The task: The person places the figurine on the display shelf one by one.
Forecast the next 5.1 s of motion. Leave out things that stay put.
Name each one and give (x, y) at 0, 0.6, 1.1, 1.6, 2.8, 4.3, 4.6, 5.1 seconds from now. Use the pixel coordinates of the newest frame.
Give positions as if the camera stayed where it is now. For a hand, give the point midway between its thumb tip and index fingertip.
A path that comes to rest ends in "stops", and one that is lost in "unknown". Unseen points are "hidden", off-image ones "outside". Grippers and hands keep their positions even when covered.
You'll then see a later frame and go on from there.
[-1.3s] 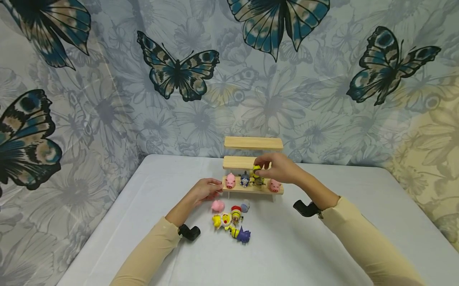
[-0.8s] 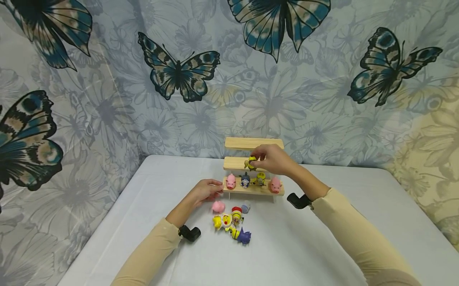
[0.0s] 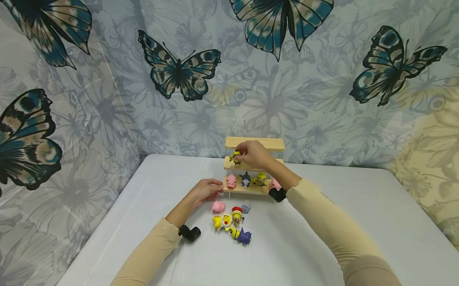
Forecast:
right hand: (241, 155) (234, 155) (236, 156) (238, 155) (250, 200) (250, 208) (251, 209) (255, 207)

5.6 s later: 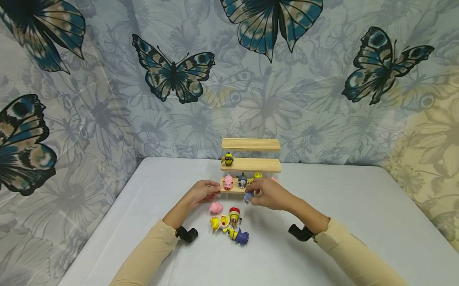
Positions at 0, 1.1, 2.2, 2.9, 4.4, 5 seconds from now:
small blue-gray figurine: (247, 198) (253, 167) (243, 160) stops
right hand: (254, 198) (258, 166) (247, 159) (255, 153) (243, 216) (241, 220)

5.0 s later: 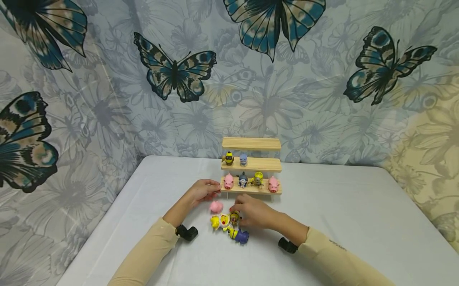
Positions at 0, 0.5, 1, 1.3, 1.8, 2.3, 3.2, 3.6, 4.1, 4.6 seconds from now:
minion figurine with red hat: (235, 216) (235, 215) (234, 212) (234, 210) (236, 204) (239, 204) (249, 190) (256, 176) (259, 163) (261, 159)
right hand: (241, 220) (239, 221) (239, 215) (239, 212) (241, 206) (245, 206) (255, 188) (261, 173) (265, 161) (268, 156)

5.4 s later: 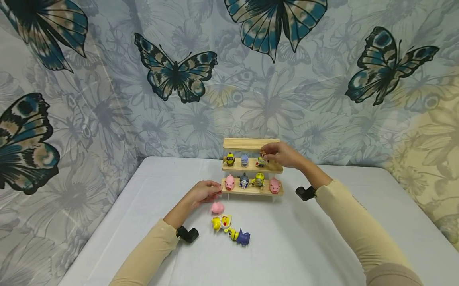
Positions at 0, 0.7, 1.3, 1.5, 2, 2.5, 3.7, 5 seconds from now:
minion figurine with purple cape: (241, 237) (241, 237) (241, 237) (241, 237) (241, 237) (241, 237) (236, 236) (250, 231)
right hand: (268, 155) (284, 149) (269, 167) (263, 178) (249, 207) (244, 229) (247, 239) (256, 235)

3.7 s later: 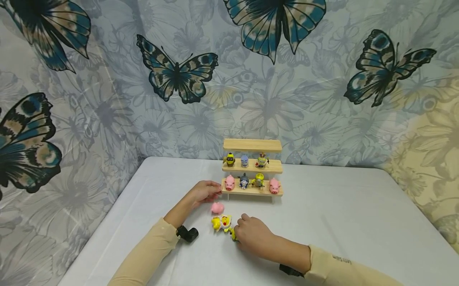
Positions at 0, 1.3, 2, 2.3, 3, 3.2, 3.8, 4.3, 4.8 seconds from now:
minion figurine with purple cape: (236, 236) (250, 231) (252, 206) (252, 184) (248, 151) (246, 146) (237, 138) (233, 139) (232, 139)
right hand: (247, 239) (256, 235) (256, 210) (258, 186) (254, 153) (252, 146) (241, 136) stops

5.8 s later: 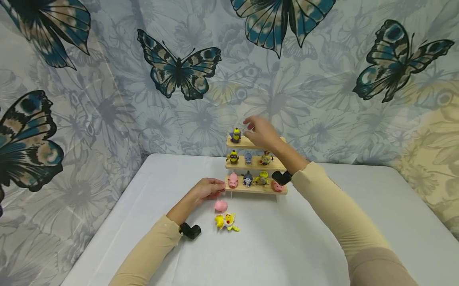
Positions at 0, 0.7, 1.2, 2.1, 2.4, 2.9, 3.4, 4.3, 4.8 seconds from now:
yellow and white Pikachu figurine: (226, 221) (226, 221) (226, 221) (225, 222) (226, 222) (228, 225) (230, 222) (254, 153) (255, 137)
right hand: (249, 127) (241, 176) (241, 215) (238, 225) (237, 226) (240, 228) (240, 223) (262, 154) (265, 140)

